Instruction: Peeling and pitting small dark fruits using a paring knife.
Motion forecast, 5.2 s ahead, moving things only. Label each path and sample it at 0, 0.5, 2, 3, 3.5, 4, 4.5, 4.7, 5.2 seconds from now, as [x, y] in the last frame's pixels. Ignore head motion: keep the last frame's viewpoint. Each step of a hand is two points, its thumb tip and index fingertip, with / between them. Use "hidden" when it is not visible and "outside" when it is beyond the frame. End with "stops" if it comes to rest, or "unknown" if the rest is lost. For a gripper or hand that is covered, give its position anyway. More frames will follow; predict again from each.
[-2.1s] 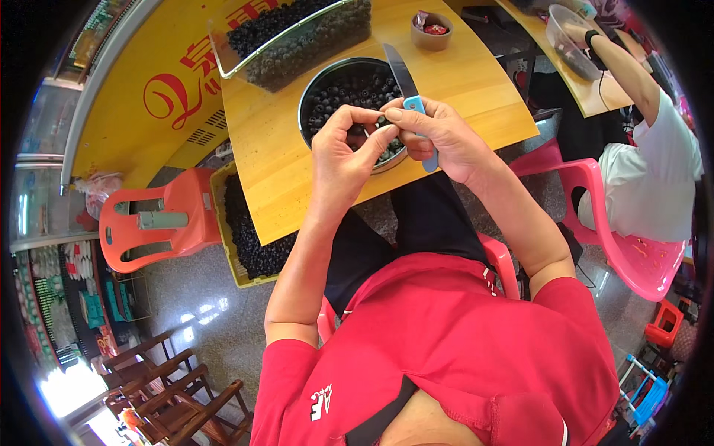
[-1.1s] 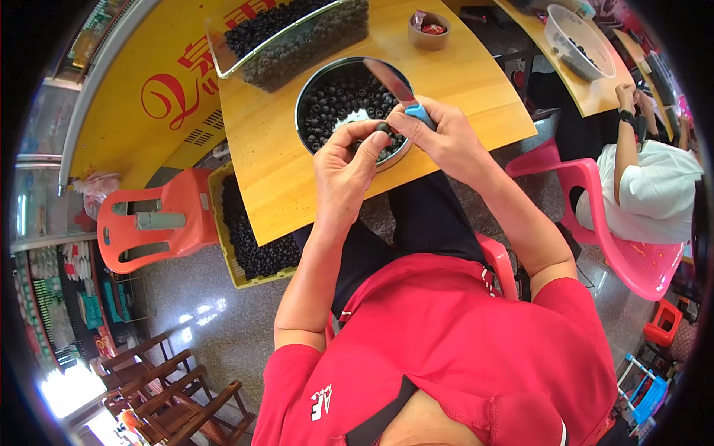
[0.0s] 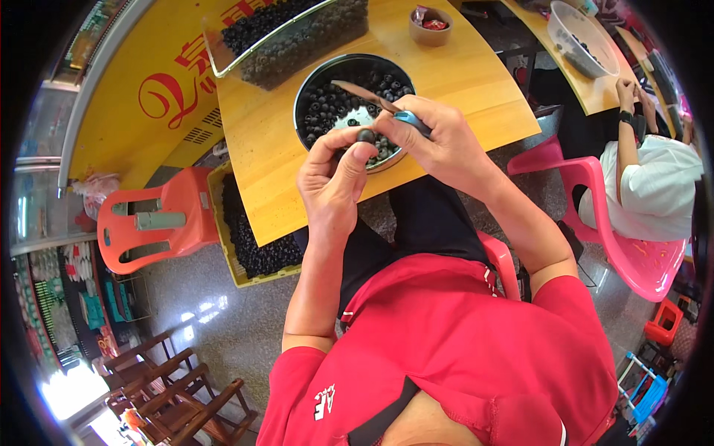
paring knife with blue handle: [387, 107] [390, 114] [386, 116] [431, 99] [440, 106] [441, 111] [450, 114] [453, 119] [413, 99]
left hand: [363, 146]/[363, 133] [363, 154]/[362, 136] [353, 156]/[352, 139] [180, 202]/[190, 187] [355, 114]/[359, 106] [344, 124]/[341, 116] [365, 145]/[372, 137] [360, 138]/[365, 125] [370, 132]/[364, 101]
right hand: [386, 127]/[385, 121] [376, 127]/[372, 141] [367, 135]/[365, 144] [417, 108]/[412, 121] [428, 116]/[419, 129] [428, 120]/[419, 134] [436, 123]/[426, 135] [438, 129]/[430, 140] [390, 112]/[385, 115]

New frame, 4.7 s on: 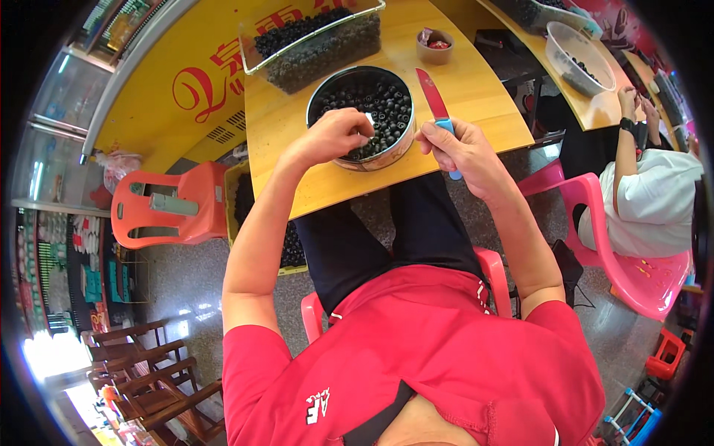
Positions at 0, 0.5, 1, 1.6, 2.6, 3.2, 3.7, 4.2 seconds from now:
paring knife with blue handle: [442, 119] [406, 100] [407, 89] [401, 94] [396, 93] [380, 117] [379, 115] [399, 93]
left hand: [365, 140]/[370, 130] [368, 126]/[366, 102] [371, 118]/[362, 102] [372, 120]/[367, 107] [368, 118]/[372, 111] [362, 117]/[365, 112] [360, 118]/[363, 118] [359, 123]/[364, 113]
right hand: [428, 127]/[421, 139] [385, 110]/[382, 114] [382, 104]/[380, 99] [380, 105]/[379, 109] [379, 102]/[374, 104] [387, 125]/[387, 114] [387, 122]/[387, 113] [390, 108]/[393, 107]

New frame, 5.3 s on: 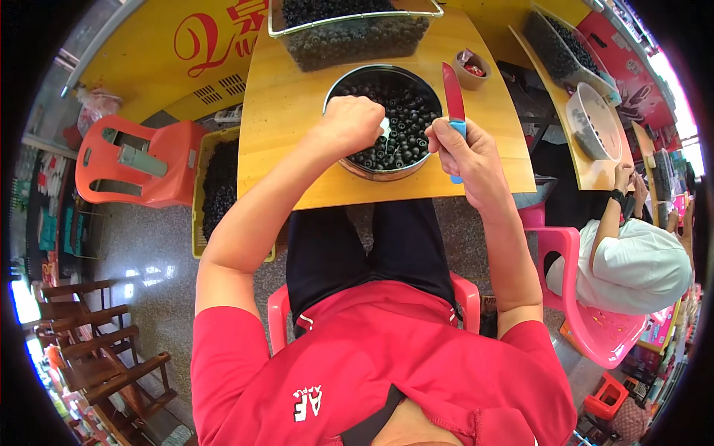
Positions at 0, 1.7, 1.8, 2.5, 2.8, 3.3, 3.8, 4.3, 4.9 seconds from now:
paring knife with blue handle: [456, 119] [446, 109] [445, 110] [408, 125] [409, 123] [435, 109] [435, 111] [400, 121] [465, 112]
small dark fruit: hidden [411, 121] [410, 122] [398, 117] [399, 119] [400, 124] [400, 124] [395, 124] [205, 163]
left hand: [380, 129]/[367, 122] [408, 131]/[405, 121] [405, 129]/[407, 118] [396, 124]/[397, 115] [397, 125]/[397, 116] [394, 133]/[398, 120] [392, 130]/[396, 121] [388, 125]/[390, 119] [196, 145]/[205, 150]
right hand: [443, 124]/[431, 132] [424, 114]/[416, 115] [427, 115]/[417, 115] [421, 134]/[423, 125] [422, 133]/[423, 123] [418, 126]/[416, 122] [418, 118]/[410, 128] [415, 132]/[417, 125] [453, 122]/[453, 121]

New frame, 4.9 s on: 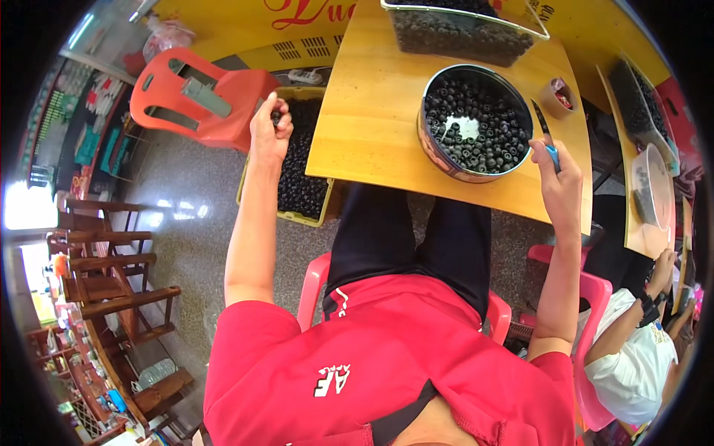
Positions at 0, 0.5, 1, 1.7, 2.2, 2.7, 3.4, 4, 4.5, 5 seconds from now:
paring knife with blue handle: [548, 137] [548, 149] [545, 158] [530, 132] [541, 108] [535, 113] [522, 116] [493, 118] [487, 119] [525, 118]
left hand: [270, 96]/[278, 103] [326, 87]/[329, 77] [446, 128]/[446, 123] [493, 126]/[497, 116] [498, 108]/[516, 99] [496, 118]/[497, 112] [492, 120]/[493, 116] [486, 118]/[485, 117] [484, 123]/[484, 118] [486, 130]/[493, 116]
right hand: [536, 144]/[534, 143] [536, 151]/[527, 152] [533, 158]/[523, 160] [518, 134]/[508, 137] [515, 105]/[511, 106] [512, 110]/[509, 115] [512, 125]/[508, 122] [504, 136]/[508, 128] [501, 138]/[504, 131] [507, 124]/[499, 131]

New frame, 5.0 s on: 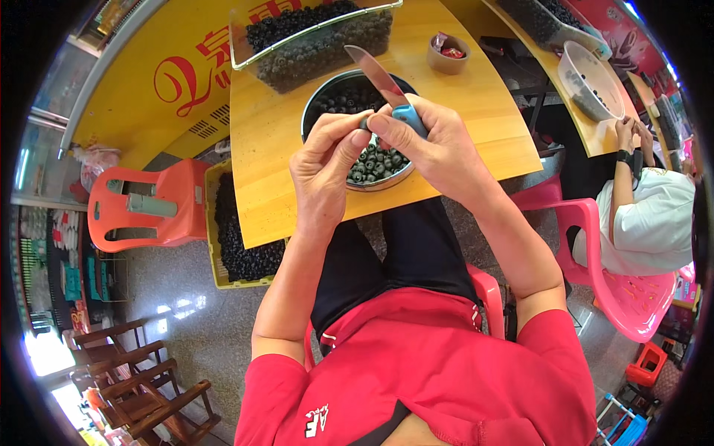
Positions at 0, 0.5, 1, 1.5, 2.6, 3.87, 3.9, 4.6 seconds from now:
paring knife with blue handle: [398, 103] [430, 87] [443, 99] [442, 102] [415, 103] [400, 108] [403, 108] [429, 109]
small dark fruit: [366, 124] [298, 113] hidden hidden hidden hidden hidden hidden
small dark fruit: hidden hidden hidden hidden [377, 123] [363, 131] [365, 131] hidden
left hand: [364, 138]/[367, 119] [295, 123]/[299, 112] [350, 141]/[351, 133] [371, 143]/[370, 134] [376, 131]/[376, 121] [359, 140]/[362, 126] [359, 140]/[363, 126] [360, 119]/[360, 124]
right hand: [379, 122]/[381, 130] [412, 101]/[410, 108] [430, 110]/[430, 118] [429, 115]/[427, 121] [395, 114]/[392, 121] [381, 129]/[382, 134] [381, 127]/[380, 135] [411, 113]/[406, 134]

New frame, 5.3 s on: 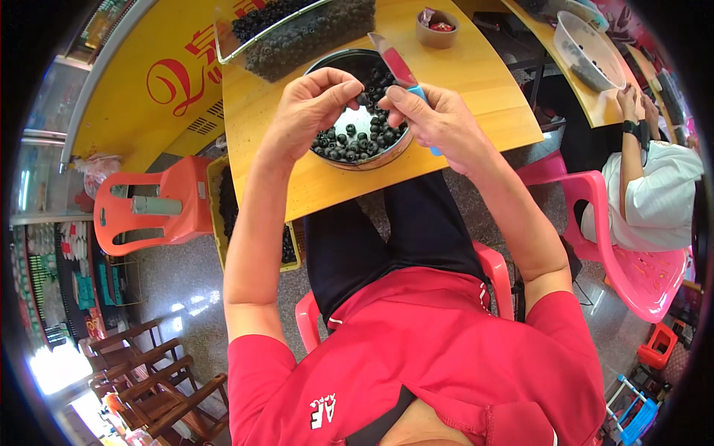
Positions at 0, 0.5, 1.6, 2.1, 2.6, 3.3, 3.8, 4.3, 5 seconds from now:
paring knife with blue handle: [412, 87] [407, 73] [415, 72] [375, 102] [405, 82] [371, 103] [370, 102] [399, 85] [367, 106]
left hand: [357, 84]/[359, 88] [366, 102]/[360, 96] [371, 110]/[372, 101] [365, 111]/[365, 105] [359, 114]/[360, 99] [356, 112]/[355, 100] [357, 111]/[356, 107] [355, 121]/[358, 102] [349, 114]/[353, 103]
right hand: [394, 92]/[387, 108] [380, 86]/[378, 90] [388, 91]/[384, 83] [396, 111]/[393, 100] [389, 102]/[391, 100] [385, 112]/[391, 103] [391, 111]/[390, 98] [378, 106]/[377, 109] [383, 115]/[387, 106]

